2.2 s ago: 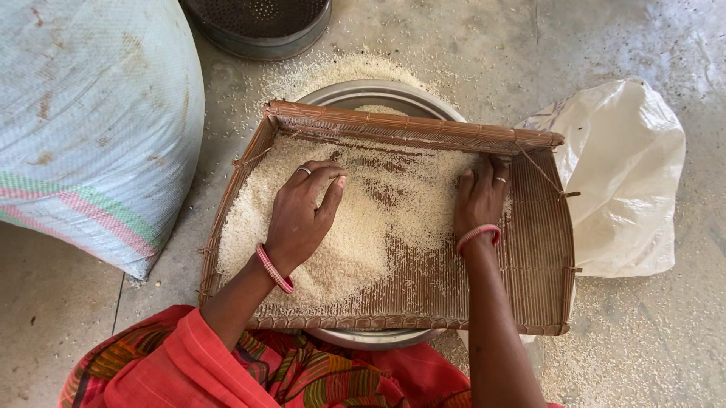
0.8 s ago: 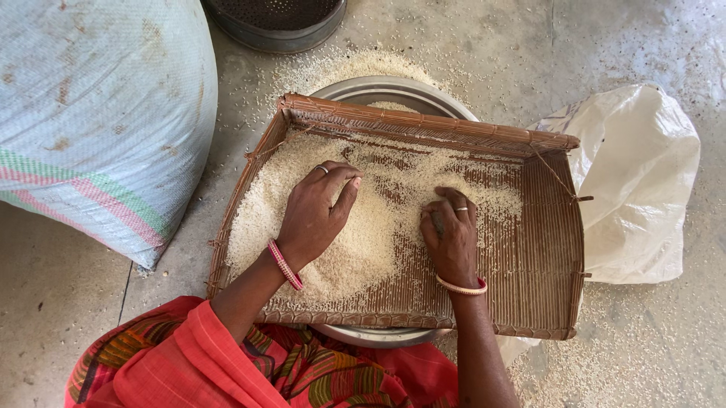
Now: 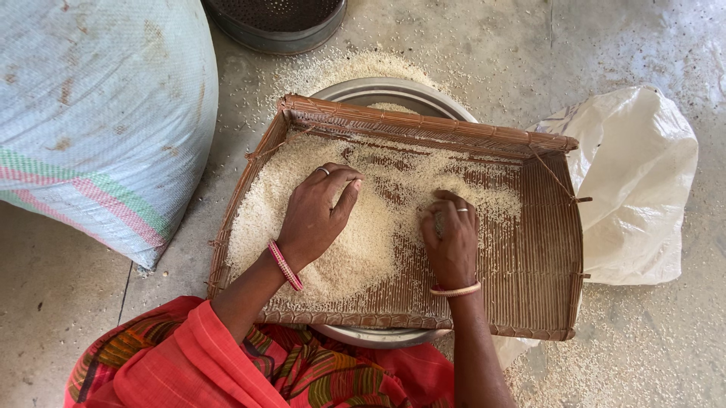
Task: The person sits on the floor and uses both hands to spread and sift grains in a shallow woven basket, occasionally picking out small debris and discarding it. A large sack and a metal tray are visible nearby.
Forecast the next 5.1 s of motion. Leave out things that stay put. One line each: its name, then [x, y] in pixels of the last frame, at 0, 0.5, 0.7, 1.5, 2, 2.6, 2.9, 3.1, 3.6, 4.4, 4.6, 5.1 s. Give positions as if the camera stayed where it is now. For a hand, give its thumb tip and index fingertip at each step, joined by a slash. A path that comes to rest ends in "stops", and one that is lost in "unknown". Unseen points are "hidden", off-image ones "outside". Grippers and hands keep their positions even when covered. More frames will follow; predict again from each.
left hand: [357, 183]/[358, 182] [355, 185]/[356, 183] [358, 187]/[357, 184] [359, 185]/[359, 181] [359, 186]/[362, 182] [357, 183]/[358, 180] [356, 183]/[357, 179] [356, 184]/[357, 179] [356, 182]/[357, 178] [343, 167]/[344, 162] [334, 161]/[335, 156] [328, 159]/[327, 151]
right hand: [429, 211]/[431, 209] [615, 228]/[583, 214] [547, 213]/[527, 201] [397, 195]/[400, 181] [455, 219]/[490, 187] [394, 213]/[417, 178] [444, 232]/[447, 220] [446, 225]/[447, 221] [452, 220]/[458, 217] [453, 243]/[501, 226] [427, 239]/[472, 215] [392, 212]/[422, 175]

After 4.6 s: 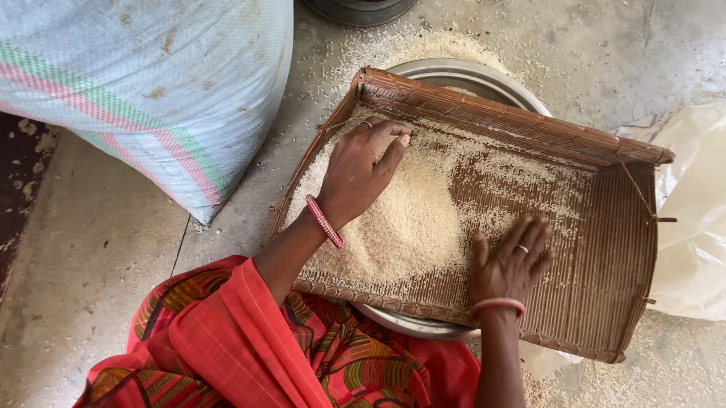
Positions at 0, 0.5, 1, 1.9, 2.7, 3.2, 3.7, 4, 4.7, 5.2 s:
pile of white grains: [391, 209] [391, 206] [377, 206] [391, 213] [398, 205] [405, 211] [417, 207] [415, 204] [428, 206] [452, 209]
left hand: [405, 139]/[404, 134] [396, 137]/[393, 128] [395, 128]/[387, 113] [407, 146]/[399, 144] [412, 144]/[407, 145] [403, 122]/[403, 122] [404, 126]/[394, 143] [407, 136]/[400, 140] [404, 130]/[397, 138] [396, 125]/[390, 128]
right hand: [480, 234]/[531, 217] [448, 201]/[485, 167] [399, 152]/[396, 128] [408, 147]/[406, 143] [525, 202]/[514, 182] [423, 226]/[437, 203] [347, 228]/[349, 205] [351, 214]/[356, 189] [486, 212]/[492, 190] [315, 252]/[320, 220]

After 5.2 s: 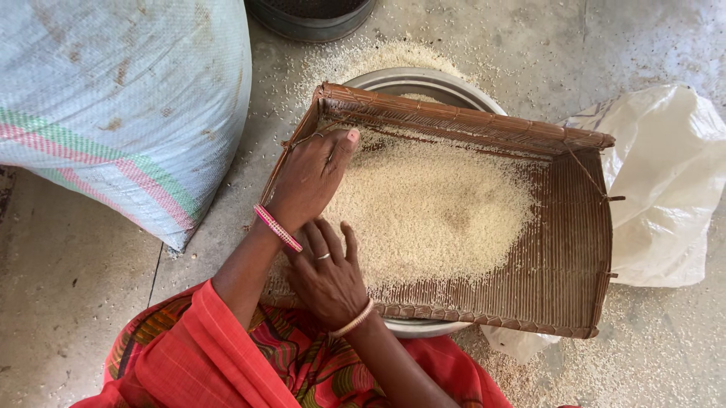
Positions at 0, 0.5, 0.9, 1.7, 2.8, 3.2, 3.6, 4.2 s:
pile of white grains: [420, 212] [431, 215] [426, 216] [409, 218] [421, 224] [400, 213] [412, 209] [422, 212]
left hand: [351, 138]/[350, 140] [357, 145]/[354, 154] [367, 149]/[358, 160] [365, 170]/[356, 165] [337, 209]/[321, 183] [359, 174]/[353, 158] [415, 218]/[401, 186] [381, 226]/[333, 197]
right hand: [289, 270]/[291, 238] [357, 226]/[360, 204] [420, 265]/[414, 236] [408, 235]/[417, 237] [499, 221]/[489, 211] [507, 223]/[495, 216] [496, 224]/[489, 219] [450, 289]/[459, 234]

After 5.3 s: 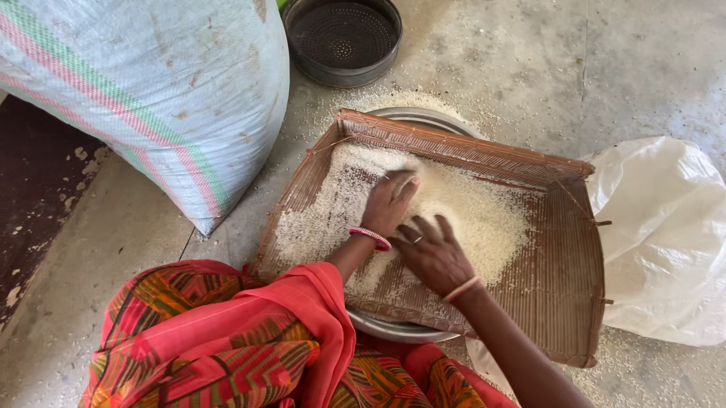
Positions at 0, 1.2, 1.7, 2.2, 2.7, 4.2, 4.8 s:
woven winnowing basket: [437, 236] [438, 247] [488, 234] [448, 237] [454, 234] stops
pile of white grains: [422, 220] [420, 226] [441, 218] [434, 202] [451, 198] [437, 206] [435, 198]
left hand: [411, 180]/[412, 176] [400, 305]/[439, 284] [430, 310]/[479, 267] [412, 320]/[430, 269] [384, 227]/[350, 187] [406, 172]/[411, 164] [377, 213]/[354, 184]
right hand: [403, 258]/[389, 238] [479, 333]/[477, 294] [561, 306]/[537, 293] [475, 330]/[481, 284] [464, 254]/[502, 227] [495, 195]/[489, 186] [458, 261]/[500, 226]

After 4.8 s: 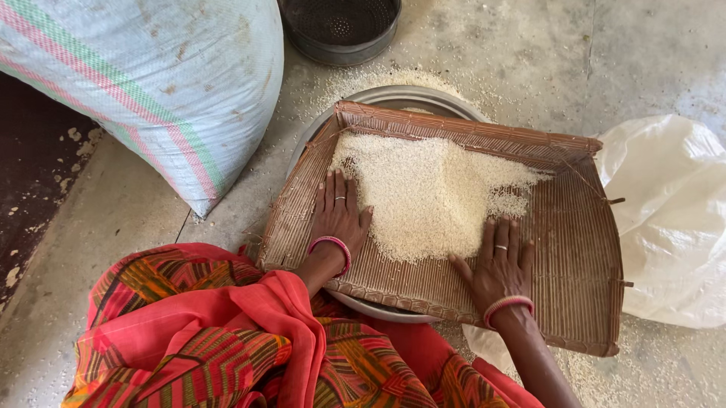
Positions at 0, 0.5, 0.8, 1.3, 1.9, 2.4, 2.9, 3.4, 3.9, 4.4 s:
pile of white grains: [429, 193] [429, 193] [434, 193] [426, 207] [422, 203] [423, 207] [426, 210] [429, 214] [409, 208] [409, 208]
left hand: [370, 208]/[346, 177] [373, 204]/[353, 173] [378, 206]/[361, 174] [364, 187]/[367, 167] [382, 153]/[387, 146] [406, 153]/[417, 160] [425, 176]/[424, 172] [402, 229]/[414, 205] [379, 198]/[384, 180] [395, 195]/[399, 182]
right hand: [452, 256]/[494, 220] [451, 245]/[490, 209] [458, 245]/[493, 219] [493, 208]/[506, 190] [478, 175]/[490, 164] [474, 162]/[469, 163] [457, 184]/[455, 190] [468, 232]/[458, 216] [475, 207]/[481, 207] [453, 179]/[453, 173]

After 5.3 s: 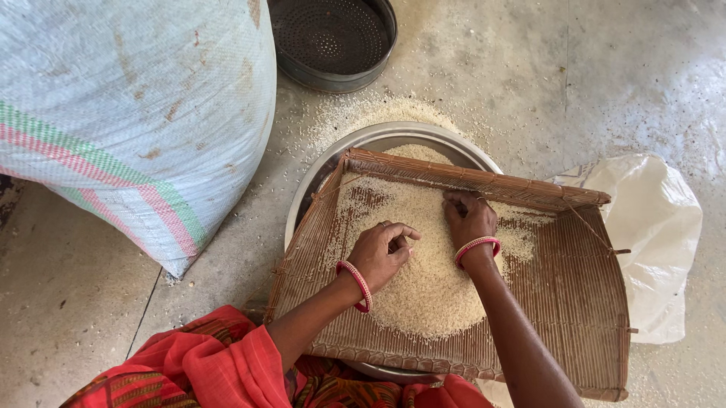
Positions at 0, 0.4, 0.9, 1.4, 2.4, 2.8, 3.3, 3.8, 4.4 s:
left hand: [410, 252]/[414, 241] [409, 252]/[412, 241] [408, 252]/[413, 241] [409, 243]/[410, 235] [361, 180]/[425, 193] [376, 197]/[423, 214] [374, 185]/[393, 193] [350, 172]/[365, 181] [368, 183]/[385, 189]
right hand: [447, 204]/[448, 197] [448, 207]/[448, 201] [444, 207]/[447, 203] [455, 215]/[459, 216] [388, 267]/[387, 254] [379, 282]/[385, 281] [552, 237]/[542, 240] [514, 219]/[515, 209] [425, 204]/[437, 192]

